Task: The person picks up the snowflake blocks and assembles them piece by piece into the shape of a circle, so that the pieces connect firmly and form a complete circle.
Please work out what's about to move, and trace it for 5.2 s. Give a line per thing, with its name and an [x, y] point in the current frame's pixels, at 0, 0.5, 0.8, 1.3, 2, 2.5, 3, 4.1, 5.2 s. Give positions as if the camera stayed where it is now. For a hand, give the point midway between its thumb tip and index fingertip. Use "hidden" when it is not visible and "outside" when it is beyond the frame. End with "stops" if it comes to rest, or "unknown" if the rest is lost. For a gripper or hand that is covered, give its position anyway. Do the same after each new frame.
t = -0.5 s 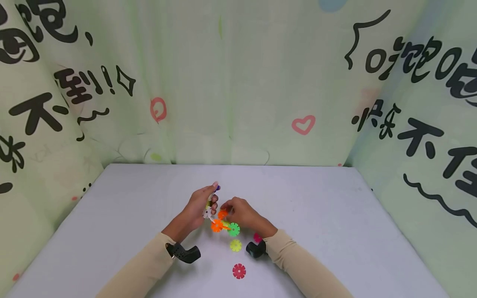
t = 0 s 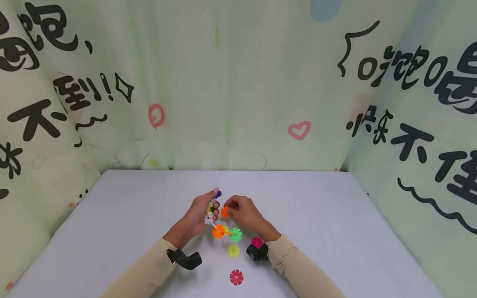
chain of snowflake blocks: [212, 222] [212, 223] [214, 224] [217, 224] [219, 223] [215, 224] [211, 226] [207, 229] [214, 233]
orange snowflake block: [225, 213] [235, 198] [235, 197] [237, 198] [236, 195] [228, 194] [225, 195] [219, 200] [228, 204]
yellow snowflake block: [226, 230] [226, 230] [226, 230] [226, 230] [226, 230] [226, 230] [226, 230] [227, 227] [238, 205]
left hand: [227, 191] [231, 195] [234, 198] [238, 198] [240, 196] [233, 196] [230, 197] [226, 195] [237, 199]
right hand: [234, 207] [243, 195] [244, 192] [244, 193] [243, 191] [243, 200] [233, 217] [234, 225] [245, 202]

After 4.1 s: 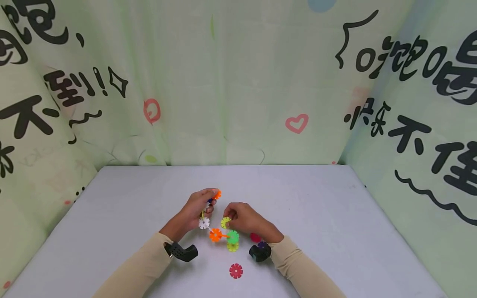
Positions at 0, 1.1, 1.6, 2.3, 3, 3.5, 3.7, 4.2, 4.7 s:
chain of snowflake blocks: [206, 224] [213, 228] [214, 229] stops
orange snowflake block: [218, 195] [227, 199] [228, 199] [230, 199] [232, 199] [228, 202] [228, 201] stops
yellow snowflake block: [226, 222] [237, 200] [237, 199] [235, 199] [237, 198] [236, 199] [235, 198] stops
left hand: [225, 190] [235, 194] [236, 193] [237, 193] [242, 196] [237, 194] [237, 194] [236, 194] [233, 192]
right hand: [233, 220] [244, 197] [244, 197] [242, 198] [243, 197] [253, 202] [256, 211] [261, 229] [263, 235]

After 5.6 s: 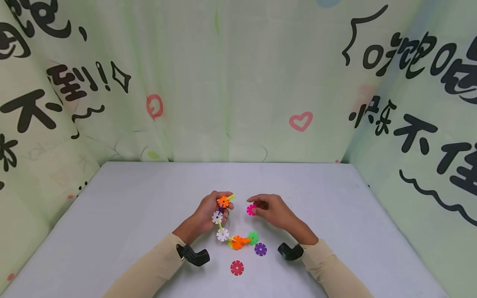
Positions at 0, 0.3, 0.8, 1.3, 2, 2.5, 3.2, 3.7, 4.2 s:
chain of snowflake blocks: [223, 234] [223, 234] [224, 235] [224, 236] [223, 234] [220, 235] [214, 228] [207, 232] [205, 235]
orange snowflake block: [223, 202] [225, 202] [228, 204] [228, 206] [225, 198] [222, 197] [218, 198] [214, 201] [213, 204]
pink snowflake block: [251, 210] [247, 201] [244, 198] [243, 201] [242, 198] [240, 196] [229, 188] [226, 192] [225, 196]
left hand: [234, 193] [238, 192] [241, 197] [242, 198] [245, 196] [242, 194] [234, 183] [230, 187] [230, 191]
right hand: [257, 206] [253, 199] [251, 195] [248, 196] [248, 194] [249, 194] [245, 216] [241, 231] [241, 235]

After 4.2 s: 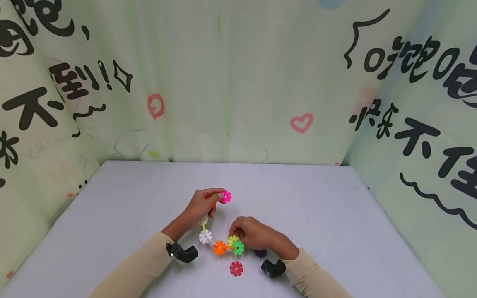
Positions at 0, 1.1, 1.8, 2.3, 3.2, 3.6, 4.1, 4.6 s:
chain of snowflake blocks: [206, 236] [215, 238] [218, 240] [227, 241] [224, 238] [221, 233] stops
orange snowflake block: [214, 204] [220, 207] [224, 210] [223, 209] [222, 209] [218, 208] stops
pink snowflake block: [226, 197] [232, 198] [235, 200] [236, 199] [229, 196] [221, 192] stops
yellow snowflake block: [233, 241] [243, 207] [244, 201] [242, 199] [238, 196] [229, 190] stops
left hand: [231, 192] [237, 193] [241, 194] [241, 194] [236, 192] [229, 186] stops
right hand: [242, 236] [249, 204] [252, 201] [250, 200] [253, 199] [266, 209] [267, 231] [264, 243]

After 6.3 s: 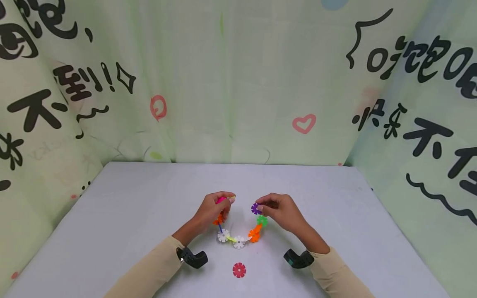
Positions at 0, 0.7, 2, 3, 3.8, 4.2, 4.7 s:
purple snowflake block: [256, 209] [246, 199] [242, 203] [232, 198] [228, 195] stops
right hand: [263, 205] [254, 196] [247, 198] [253, 223] [248, 257] [244, 262] [245, 269]

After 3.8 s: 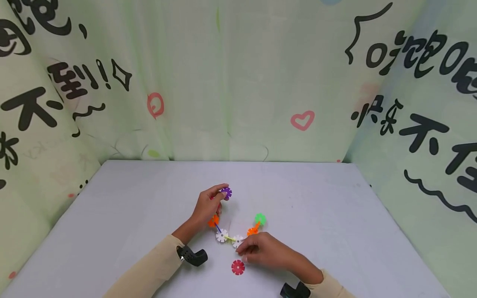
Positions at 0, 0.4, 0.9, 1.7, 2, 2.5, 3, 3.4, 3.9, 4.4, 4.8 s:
chain of snowflake blocks: [224, 237] [223, 236] [223, 237] [223, 237] [224, 238] [226, 240] [226, 242] [226, 243] [226, 242] [227, 226] [227, 226]
pink snowflake block: hidden hidden hidden [218, 210] [220, 209] [223, 209] [223, 211] [225, 212] [225, 209] [217, 198] [216, 199]
purple snowflake block: [227, 193] [226, 194] [226, 194] [227, 195] [228, 196] [231, 196] [232, 198] [233, 198] [233, 197] [219, 184] [219, 185]
red snowflake block: [238, 267] [238, 267] [238, 269] [245, 247] [245, 224] [247, 206] [244, 200] [241, 199] [240, 197] [226, 182] [226, 182]
left hand: [233, 188] [233, 188] [233, 189] [233, 190] [235, 190] [237, 191] [238, 192] [240, 193] [239, 192] [226, 179] [225, 179]
right hand: [246, 254] [242, 259] [243, 266] [251, 242] [253, 223] [254, 203] [252, 200] [250, 200] [250, 197] [264, 186] [260, 193]

